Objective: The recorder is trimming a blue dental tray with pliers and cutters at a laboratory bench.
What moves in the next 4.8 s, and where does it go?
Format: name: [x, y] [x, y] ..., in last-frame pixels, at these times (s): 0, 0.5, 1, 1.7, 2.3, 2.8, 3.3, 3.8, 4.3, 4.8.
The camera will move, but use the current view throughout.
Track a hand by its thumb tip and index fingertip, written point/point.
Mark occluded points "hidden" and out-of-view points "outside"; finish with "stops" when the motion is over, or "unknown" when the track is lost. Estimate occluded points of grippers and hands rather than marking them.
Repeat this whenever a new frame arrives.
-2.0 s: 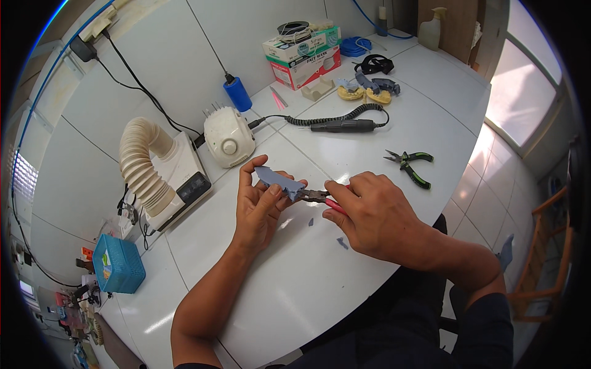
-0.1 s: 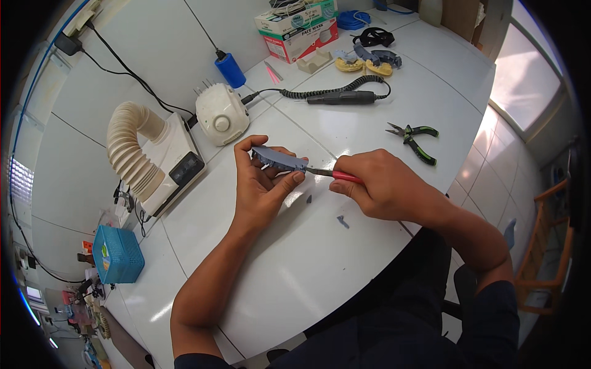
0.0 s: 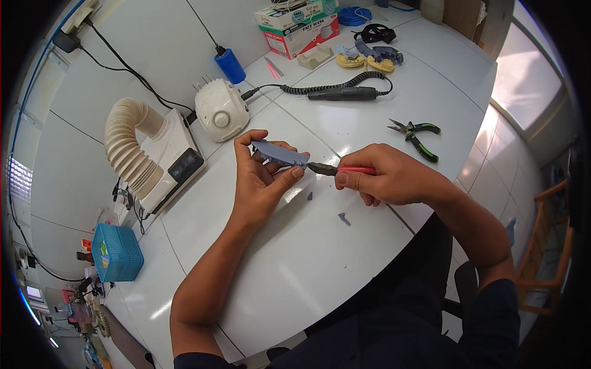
red-handled cutters: [342, 171] [357, 143] [314, 145] [305, 145] [330, 145] [343, 166] [339, 170] [337, 169] [341, 168] [342, 167]
right hand: [337, 182]/[348, 189] [348, 160]/[354, 141] [309, 171]/[304, 148] [307, 154]/[302, 140] [330, 155]/[331, 143] [351, 175]/[347, 161] [346, 180]/[345, 165] [344, 179]/[349, 177] [346, 178]/[350, 177] [348, 176]/[349, 171]

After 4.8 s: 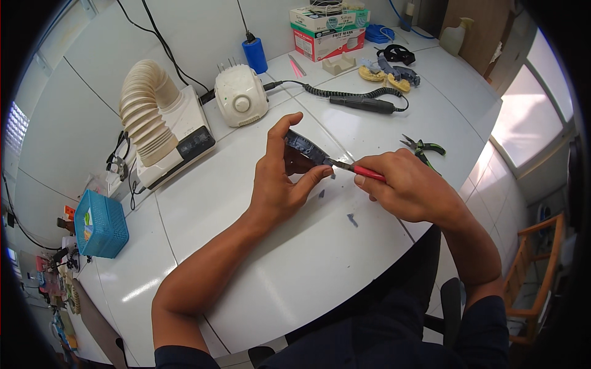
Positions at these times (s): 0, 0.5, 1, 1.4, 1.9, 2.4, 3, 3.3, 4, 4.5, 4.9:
blue dental tray: [307, 149] [293, 151] [292, 157] [291, 165] [294, 168] [297, 169] [296, 153] [298, 155] [304, 159] stops
red-handled cutters: [356, 170] [358, 161] [345, 167] [344, 171] [349, 173] [349, 176] [352, 171] [353, 176] [356, 179] [356, 182] [355, 185]
left hand: [327, 167]/[295, 117] [315, 162]/[295, 136] [309, 167]/[298, 146] [310, 173]/[299, 151] [312, 178]/[302, 156] [314, 178]/[305, 156] [311, 162]/[304, 147] [313, 166]/[307, 149] [320, 171]/[313, 154] stops
right hand: [362, 178]/[361, 175] [363, 177]/[364, 152] [364, 187]/[356, 150] [365, 188]/[359, 151] [363, 180]/[365, 167] [365, 184]/[365, 173] [355, 185]/[357, 185] [357, 184]/[358, 180] [360, 189]/[361, 187] [359, 195]/[366, 192] [360, 197]/[367, 193]

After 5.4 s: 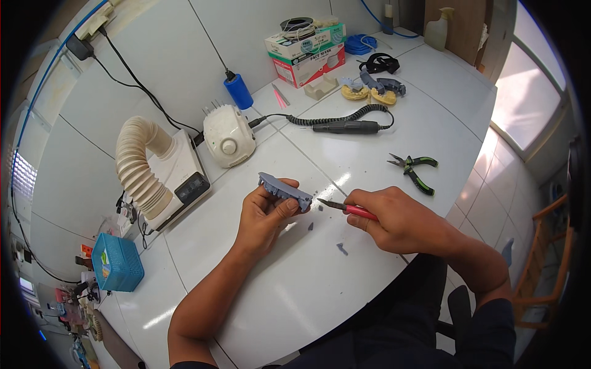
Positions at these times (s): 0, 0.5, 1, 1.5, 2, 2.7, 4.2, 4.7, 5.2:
blue dental tray: [285, 190] [288, 191] [288, 190] [275, 184] [276, 185] [273, 195] [279, 180] stops
red-handled cutters: [348, 208] [336, 201] [335, 201] [340, 193] [330, 197] [327, 202] [338, 202] [332, 197] [333, 198]
left hand: [296, 201]/[295, 183] [296, 202]/[287, 176] [300, 204]/[288, 177] [291, 195]/[273, 175] [290, 196]/[271, 175] [298, 204]/[267, 187] [277, 188]/[277, 166] [281, 191]/[277, 162] [280, 193]/[281, 164]
right hand: [353, 222]/[356, 215] [348, 210]/[339, 182] [356, 205]/[343, 177] [345, 208]/[346, 180] [336, 212]/[339, 182] [333, 218]/[338, 193] [340, 217]/[340, 203] [335, 210]/[339, 193] [338, 212]/[338, 194]

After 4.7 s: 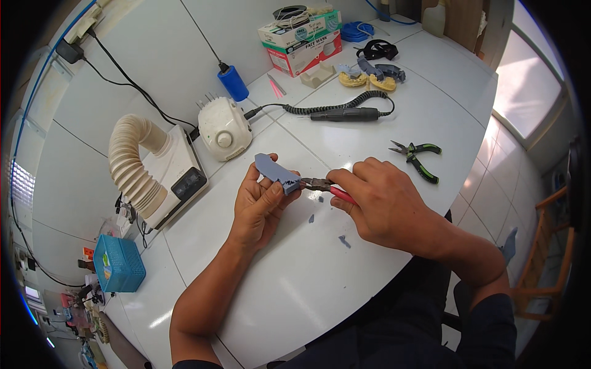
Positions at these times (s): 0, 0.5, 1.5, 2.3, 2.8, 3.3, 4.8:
blue dental tray: [277, 173] [278, 175] [275, 187] [278, 187] [285, 175] [289, 175] [295, 196]
red-handled cutters: [331, 188] [333, 190] [333, 193] [336, 194] [343, 185] [336, 191] [364, 203]
left hand: [279, 183]/[274, 153] [278, 185]/[278, 156] [294, 200]/[268, 172] [295, 199]/[271, 173] [282, 186]/[272, 150] [287, 187]/[268, 145] [299, 201]/[293, 195]
right hand: [336, 201]/[339, 183] [338, 203]/[338, 185] [345, 205]/[348, 189] [346, 201]/[355, 196] [345, 198]/[348, 179] [342, 203]/[340, 181] [368, 215]/[366, 188]

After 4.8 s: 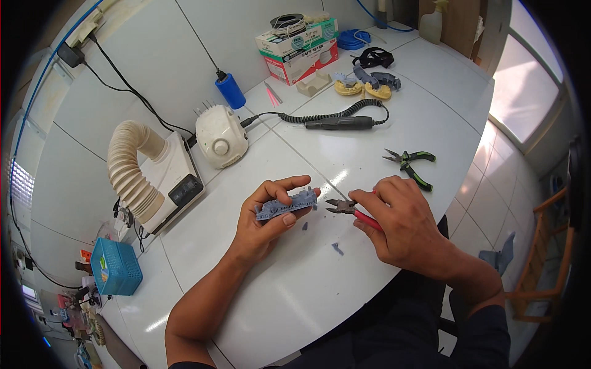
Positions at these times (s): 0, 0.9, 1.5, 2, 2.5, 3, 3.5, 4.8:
blue dental tray: [286, 205] [257, 175] [289, 190] [272, 182] [268, 186] [277, 186] [292, 194] [285, 212]
red-handled cutters: [356, 211] [328, 96] [317, 131] [314, 132] [322, 159] [331, 149] [322, 168] [376, 210]
left hand: [291, 210]/[284, 204] [254, 176]/[253, 156] [289, 204]/[286, 192] [266, 189]/[266, 171] [264, 186]/[265, 161] [276, 195]/[269, 175] [281, 202]/[282, 189] [292, 227]/[299, 205]
right hand: [360, 223]/[357, 196] [326, 105]/[316, 97] [309, 141]/[305, 128] [310, 137]/[302, 133] [314, 169]/[313, 157] [321, 163]/[326, 166] [298, 195]/[305, 186] [388, 196]/[362, 178]

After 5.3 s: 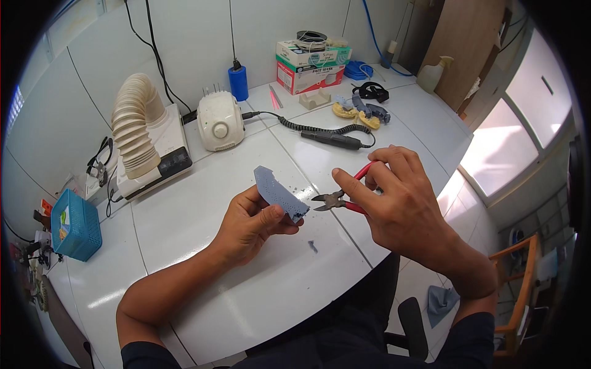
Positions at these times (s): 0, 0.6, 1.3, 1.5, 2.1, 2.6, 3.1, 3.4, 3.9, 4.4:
blue dental tray: [280, 195] [280, 197] [276, 212] [280, 223] [279, 220] [278, 212] [274, 202] [272, 197] [265, 192] [252, 171]
red-handled cutters: [344, 200] [336, 204] [341, 214] [346, 224] [344, 222] [339, 215] [334, 206] [330, 198] [323, 190] [306, 174]
left hand: [280, 205]/[289, 192] [282, 207]/[290, 194] [288, 230]/[287, 204] [294, 244]/[293, 214] [294, 243]/[294, 214] [291, 232]/[291, 210] [285, 217]/[288, 202] [283, 209]/[284, 197] [278, 203]/[275, 188] [261, 179]/[261, 172]
right hand: [364, 194]/[341, 172] [352, 199]/[337, 175] [352, 205]/[342, 187] [350, 216]/[344, 199] [349, 214]/[346, 203] [349, 206]/[351, 201] [342, 200]/[347, 194] [339, 193]/[343, 188] [332, 185]/[333, 181] [314, 171]/[316, 167]

